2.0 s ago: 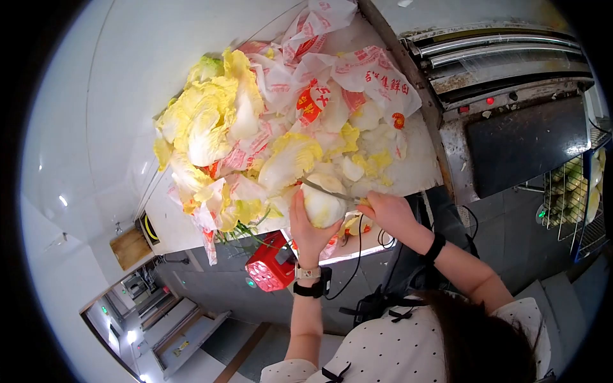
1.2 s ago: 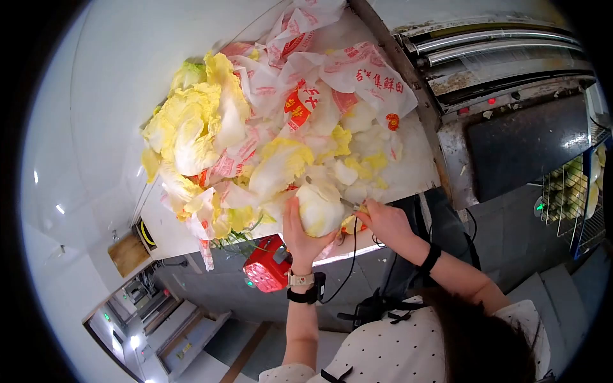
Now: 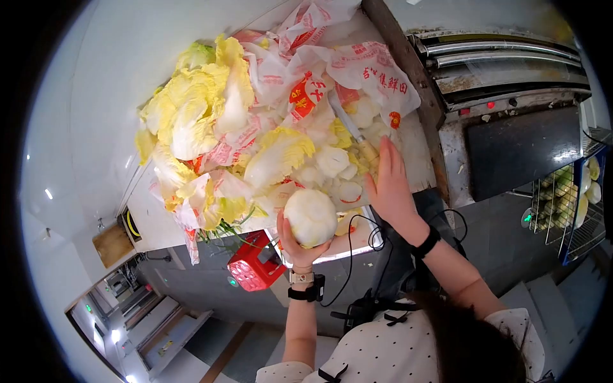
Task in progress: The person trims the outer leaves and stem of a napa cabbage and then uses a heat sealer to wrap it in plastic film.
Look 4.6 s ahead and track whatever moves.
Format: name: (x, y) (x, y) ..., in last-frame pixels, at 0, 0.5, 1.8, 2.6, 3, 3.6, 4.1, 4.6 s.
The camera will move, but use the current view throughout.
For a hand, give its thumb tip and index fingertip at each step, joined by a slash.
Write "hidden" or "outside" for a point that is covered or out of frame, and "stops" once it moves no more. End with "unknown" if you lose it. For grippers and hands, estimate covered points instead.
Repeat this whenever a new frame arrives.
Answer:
trimmed napa cabbage: (299, 209) (297, 211) (521, 91) outside outside (498, 1) stops
sheet of clear plastic film: hidden hidden hidden hidden hidden (575, 72) (538, 67) (528, 64)
right hand: (372, 175)/(380, 146) (319, 219)/(316, 195) (603, 228)/(605, 178) (599, 162)/(592, 147) (594, 151)/(588, 134) (596, 141)/(594, 131) unknown

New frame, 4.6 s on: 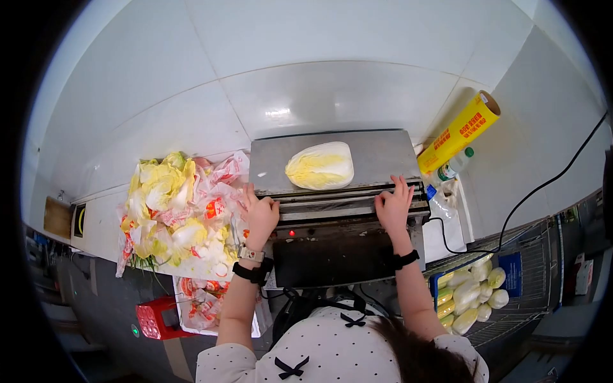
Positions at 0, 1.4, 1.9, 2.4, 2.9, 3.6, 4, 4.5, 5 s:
trimmed napa cabbage: (320, 167) (320, 167) (320, 167) (321, 169) (319, 168) (326, 166) (325, 165) (325, 176) (328, 233)
sheet of clear plastic film: (328, 207) (313, 137) (320, 166) (320, 170) (319, 169) (326, 167) (325, 167) (324, 177) (328, 234)
left hand: (277, 204)/(272, 205) (242, 110)/(248, 111) (294, 152)/(293, 153) (276, 140)/(284, 152) (282, 159)/(277, 134) (310, 183)/(315, 144) (310, 181)/(315, 145) (312, 189)/(318, 155) (318, 225)/(321, 231)
right hand: (378, 198)/(382, 199) (384, 107)/(376, 103) (347, 137)/(344, 140) (338, 176)/(338, 139) (339, 175)/(338, 141) (350, 161)/(349, 127) (343, 183)/(335, 135) (345, 192)/(341, 145) (349, 227)/(356, 210)

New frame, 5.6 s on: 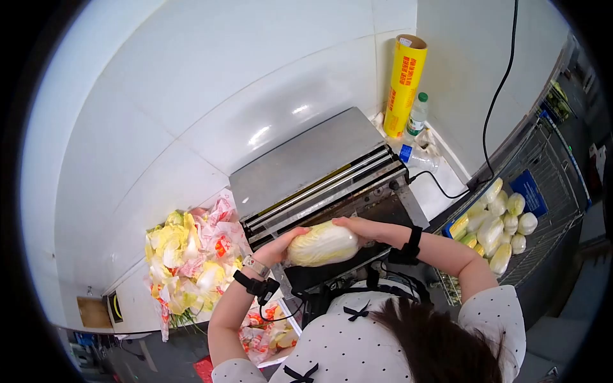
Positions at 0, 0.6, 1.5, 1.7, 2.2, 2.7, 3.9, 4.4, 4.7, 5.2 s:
trimmed napa cabbage: (323, 244) (337, 276) (366, 293) (368, 290) (349, 298) (326, 309) (316, 324) (323, 316) (322, 317) (316, 323)
sheet of clear plastic film: (323, 244) (337, 275) (357, 292) (356, 292) (335, 299) (314, 312) (305, 320) (320, 318) (319, 319) (315, 324)
left hand: (307, 229)/(316, 236) (331, 262)/(330, 272) (317, 263)/(303, 272) (304, 288)/(298, 284) (302, 302)/(298, 299) (282, 298)/(283, 310) (278, 276)/(279, 284) (311, 286)/(313, 286) (319, 292)/(321, 287) (312, 298)/(315, 283)
right hand: (334, 219)/(334, 237) (358, 264)/(356, 265) (346, 269)/(341, 286) (346, 273)/(339, 285) (330, 279)/(320, 285) (305, 286)/(302, 295) (321, 337)/(290, 315) (315, 324)/(296, 291) (316, 325)/(306, 297) (303, 320)/(314, 303)

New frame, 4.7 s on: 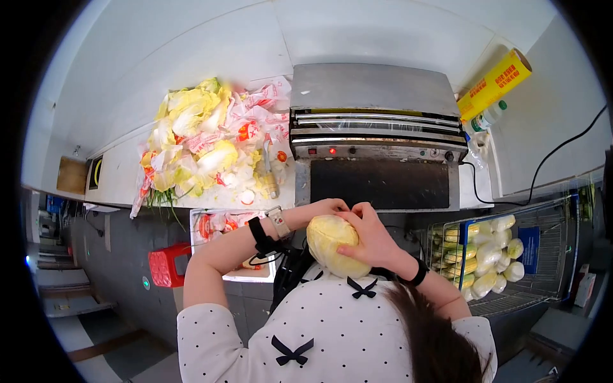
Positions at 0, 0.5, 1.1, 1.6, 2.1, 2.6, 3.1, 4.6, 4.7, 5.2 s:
trimmed napa cabbage: (337, 245) (332, 249) (322, 213) (304, 237) (314, 245) (316, 242) (317, 238) (339, 265) (338, 267) (330, 272)
sheet of clear plastic film: (337, 245) (332, 249) (330, 207) (317, 229) (323, 246) (317, 240) (331, 238) (350, 262) (346, 266) (339, 268)
left hand: (347, 217)/(348, 213) (347, 217)/(345, 206) (301, 206)/(327, 188) (286, 203)/(317, 200) (287, 208)/(327, 213) (302, 215)/(326, 216) (305, 217)/(329, 218) (320, 265)/(339, 238) (325, 258)/(341, 243) (351, 234)/(357, 249)
right hand: (338, 250)/(340, 213) (328, 238)/(340, 225) (401, 218)/(400, 206) (375, 183)/(361, 193) (342, 204)/(324, 202) (367, 239)/(369, 230) (379, 223)/(392, 218) (384, 214)/(384, 219) (380, 221)/(381, 225) (365, 279)/(356, 235)

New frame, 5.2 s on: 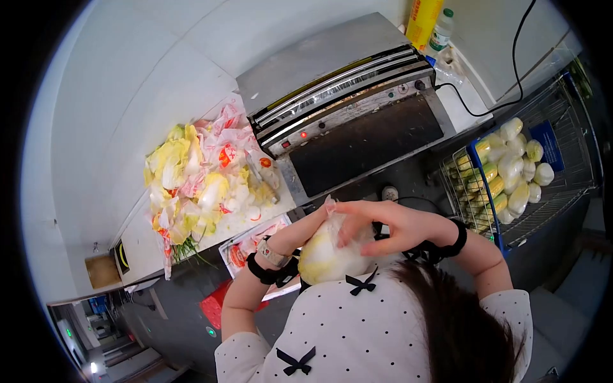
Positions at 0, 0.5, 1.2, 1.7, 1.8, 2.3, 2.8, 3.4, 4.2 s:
trimmed napa cabbage: (335, 252) (333, 247) (338, 246) (338, 245) (339, 245) (333, 248) (331, 248) (324, 255) (308, 274)
sheet of clear plastic film: (336, 245) (334, 242) (342, 228) (339, 236) (339, 237) (335, 243) (331, 248) (324, 255) (308, 274)
left hand: (338, 206)/(354, 218) (320, 198)/(342, 207) (332, 204)/(347, 213) (312, 205)/(337, 184) (320, 213)/(341, 191) (317, 216)/(343, 212) (310, 207)/(329, 206) (321, 218)/(340, 210) (306, 239)/(327, 238)
right hand: (361, 247)/(330, 205) (369, 219)/(352, 194) (352, 147)/(348, 142) (331, 173)/(324, 168) (327, 181)/(320, 176) (342, 210)/(341, 201) (335, 221)/(320, 209) (335, 207)/(342, 214) (329, 249)/(330, 239)

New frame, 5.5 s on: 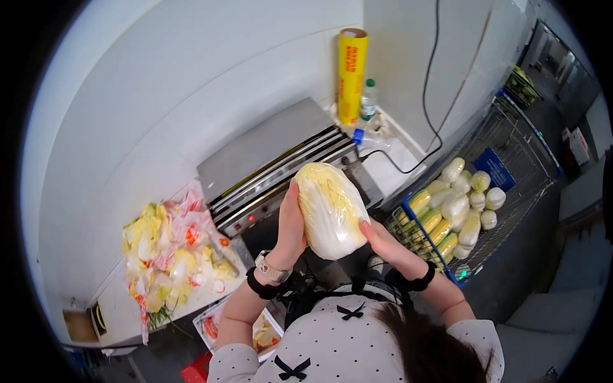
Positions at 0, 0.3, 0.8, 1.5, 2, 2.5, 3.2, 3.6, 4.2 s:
trimmed napa cabbage: (331, 211) (411, 194) (469, 191) (479, 157) (472, 164) (472, 164) hidden hidden hidden
sheet of clear plastic film: (331, 211) (411, 194) (469, 191) (479, 157) (472, 164) (472, 164) hidden hidden hidden
left hand: (292, 183)/(316, 180) (381, 154)/(405, 161) (445, 181)/(439, 183) (412, 174)/(404, 179) (415, 174)/(409, 175) (313, 247)/(321, 247) outside outside (253, 374)/(253, 372)
right hand: (358, 222)/(346, 212) (434, 203)/(424, 184) (486, 193)/(473, 193) (473, 157)/(486, 165) (486, 173)/(480, 175) (409, 277)/(405, 271) (279, 360)/(273, 353) (260, 345)/(253, 339) (236, 353)/(225, 356)

